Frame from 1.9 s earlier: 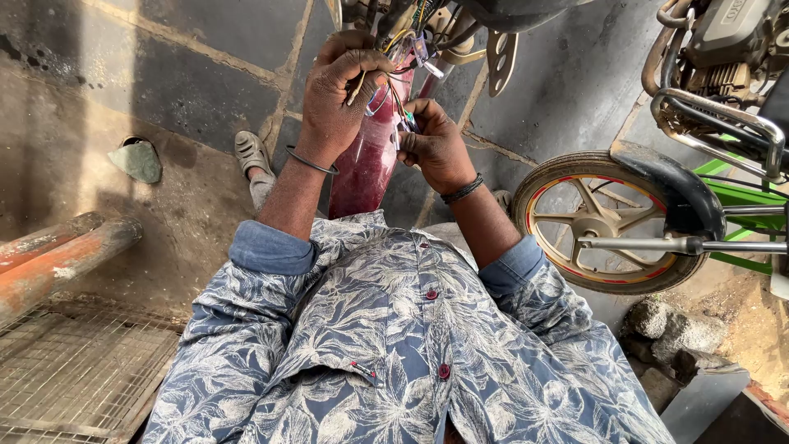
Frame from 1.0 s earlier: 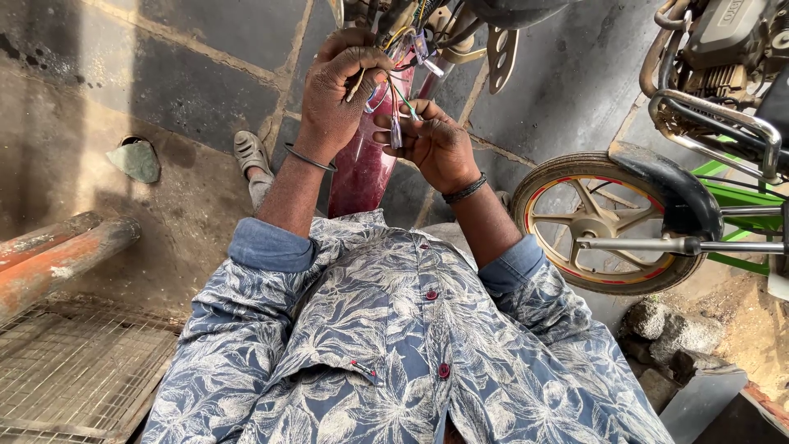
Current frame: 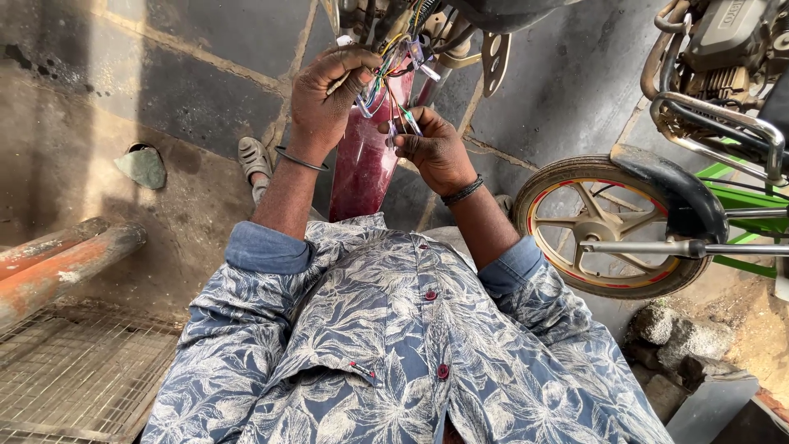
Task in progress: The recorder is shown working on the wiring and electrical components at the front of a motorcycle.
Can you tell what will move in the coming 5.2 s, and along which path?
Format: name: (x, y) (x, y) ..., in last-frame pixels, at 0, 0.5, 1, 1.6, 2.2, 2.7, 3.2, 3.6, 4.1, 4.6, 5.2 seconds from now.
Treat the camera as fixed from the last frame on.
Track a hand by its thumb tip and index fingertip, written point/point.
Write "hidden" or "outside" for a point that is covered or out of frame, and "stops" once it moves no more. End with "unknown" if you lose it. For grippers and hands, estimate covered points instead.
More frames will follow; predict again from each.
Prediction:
left hand: (372, 74)/(373, 61) (357, 63)/(362, 53) (354, 61)/(358, 49) (355, 62)/(358, 51) (357, 66)/(359, 52) stops
right hand: (399, 136)/(400, 120) (408, 123)/(396, 115) (418, 136)/(389, 109) (417, 123)/(387, 112) (424, 119)/(388, 110) (411, 125)/(396, 106) (403, 123)/(387, 110) (395, 126)/(390, 118) (396, 127)/(385, 113) (401, 125)/(398, 105) (388, 103)/(396, 90)

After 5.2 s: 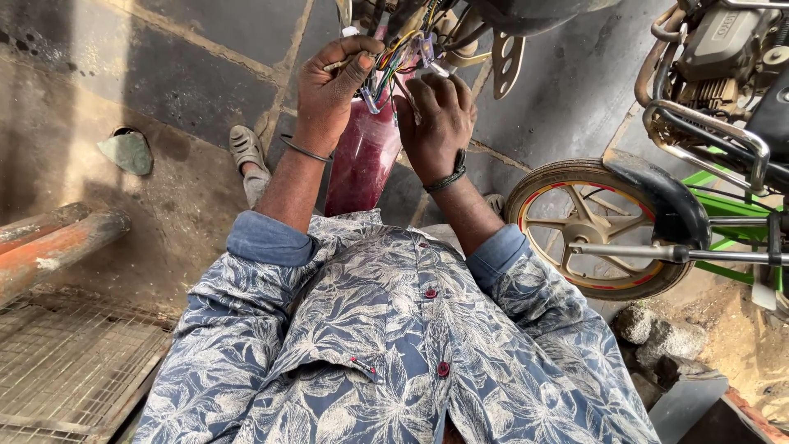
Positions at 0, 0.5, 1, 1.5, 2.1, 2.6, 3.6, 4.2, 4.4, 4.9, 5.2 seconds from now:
right hand: (399, 98)/(409, 85) (408, 106)/(400, 104) (408, 108)/(406, 108) (409, 121)/(395, 111) (425, 109)/(421, 93) (408, 122)/(406, 104) (400, 137)/(406, 104) (402, 159)/(414, 111) (393, 202)/(391, 199) (405, 162)/(405, 126) (395, 167)/(405, 159)

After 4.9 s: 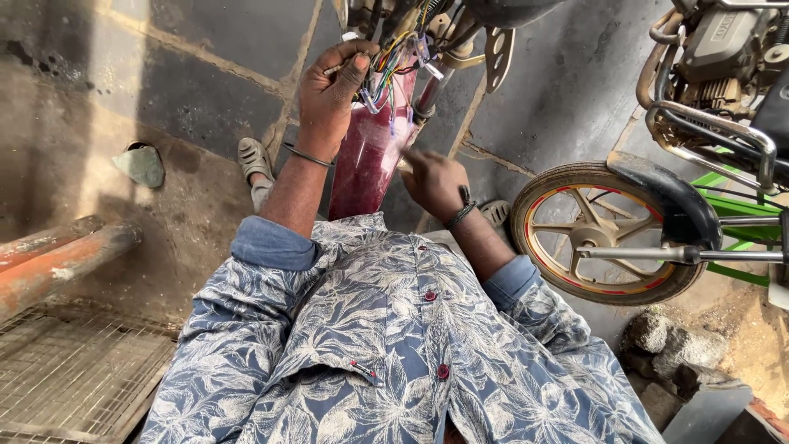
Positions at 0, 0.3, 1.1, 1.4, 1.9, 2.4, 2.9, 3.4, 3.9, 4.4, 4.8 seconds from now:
multicoloured wiring harness with connectors: (391, 67) (391, 66) (400, 71) (387, 80) (456, 121) (384, 89) (385, 102) (385, 123) (394, 127) (417, 143) (417, 143)
left hand: (363, 62)/(370, 49) (364, 61)/(370, 46) (330, 99)/(326, 77) (271, 236)/(266, 244) (295, 289)/(296, 293) (266, 260)/(266, 264) (275, 221)/(270, 232) (374, 128)/(366, 109) (364, 120)/(369, 114) (370, 115)/(377, 111) (384, 132)/(386, 126)
right hand: (405, 166)/(404, 131) (395, 172)/(405, 163) (409, 157)/(421, 156) (412, 132)/(407, 112) (457, 153)/(454, 161) (401, 129)/(399, 129) (394, 137)/(385, 143) (398, 155)/(391, 153) (424, 130)/(430, 107) (402, 131)/(405, 121) (408, 136)/(407, 122)

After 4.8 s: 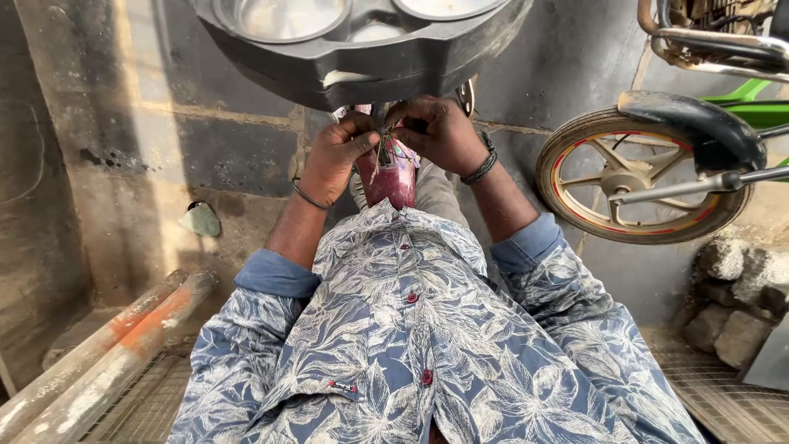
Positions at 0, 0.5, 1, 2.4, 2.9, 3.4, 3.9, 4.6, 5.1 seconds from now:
black-sleeved instrument cable with thin wires: (382, 138) (389, 132) (389, 137) (388, 144) (395, 148) (395, 146) (382, 138) (387, 134) (380, 138)
left hand: (374, 136)/(377, 129) (389, 131)/(386, 121) (379, 139)/(380, 129) (382, 138)/(385, 131) (384, 147)/(388, 144) (398, 169)/(388, 170) (371, 138)/(377, 122) (380, 142)/(380, 121) (377, 162)/(363, 147)
right hand: (395, 134)/(389, 121) (415, 138)/(421, 120) (401, 137)/(390, 122) (410, 140)/(398, 133) (401, 140)/(394, 133) (417, 145)/(417, 149) (400, 128)/(400, 121) (403, 123)/(404, 114) (390, 163)/(389, 140)

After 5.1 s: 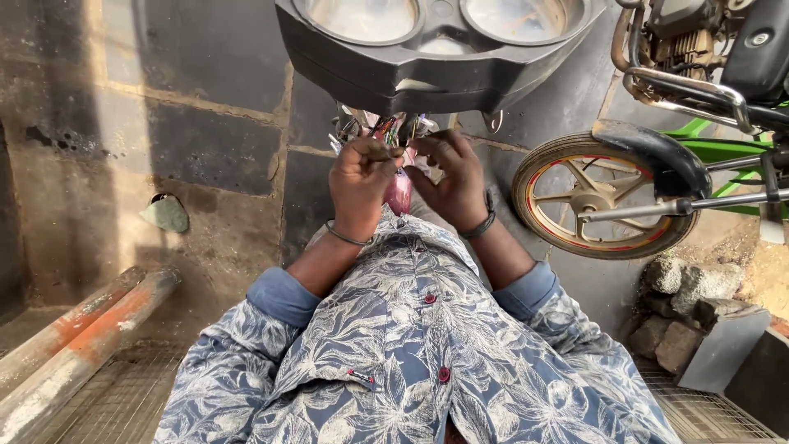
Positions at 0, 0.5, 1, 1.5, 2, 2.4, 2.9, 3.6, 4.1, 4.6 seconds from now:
black-sleeved instrument cable with thin wires: (406, 136) (420, 128) (415, 134) (420, 131) (411, 125) (421, 126) (424, 132) (426, 140) stops
left hand: (400, 159)/(388, 143) (410, 138)/(410, 123) (409, 148)/(411, 124) (414, 141)/(409, 138) (403, 198)/(403, 174) (408, 150)/(408, 136) (417, 138)/(420, 128) (421, 157)/(415, 149) (415, 157)/(411, 147) (423, 155)/(416, 129)
right hand: (413, 161)/(416, 138) (430, 139)/(434, 138) (418, 122)/(420, 113) (430, 147)/(425, 139) (419, 133)/(427, 113) (429, 134)/(424, 131) (436, 137)/(443, 128) (429, 168)/(429, 162) (446, 153)/(437, 126) (439, 127)/(437, 114)

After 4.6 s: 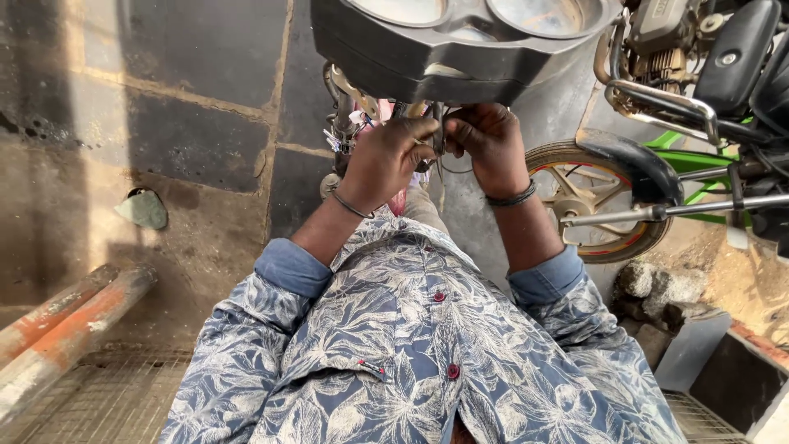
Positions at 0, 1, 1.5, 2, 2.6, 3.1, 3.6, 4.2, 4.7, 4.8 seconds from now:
black-sleeved instrument cable with thin wires: (438, 136) (416, 178) (428, 176) (421, 168) (410, 155) (407, 153) (403, 142) (398, 141) (390, 151) (392, 147)
left hand: (434, 151)/(429, 125) (378, 145)/(381, 127) (380, 159)/(391, 136) (400, 158)/(401, 133) (412, 136)/(404, 138) (399, 157)/(408, 155) (392, 145)/(396, 144) (405, 146)/(400, 155) (380, 140)/(387, 144) (379, 136)/(389, 139)
right hand: (451, 124)/(449, 112) (442, 161)/(436, 142) (451, 161)/(448, 139) (448, 194)/(447, 182) (413, 206)/(411, 208) (413, 198)/(404, 201) (427, 158)/(417, 164) (397, 172)/(392, 171) (391, 160)/(395, 143) (392, 159)/(393, 152)

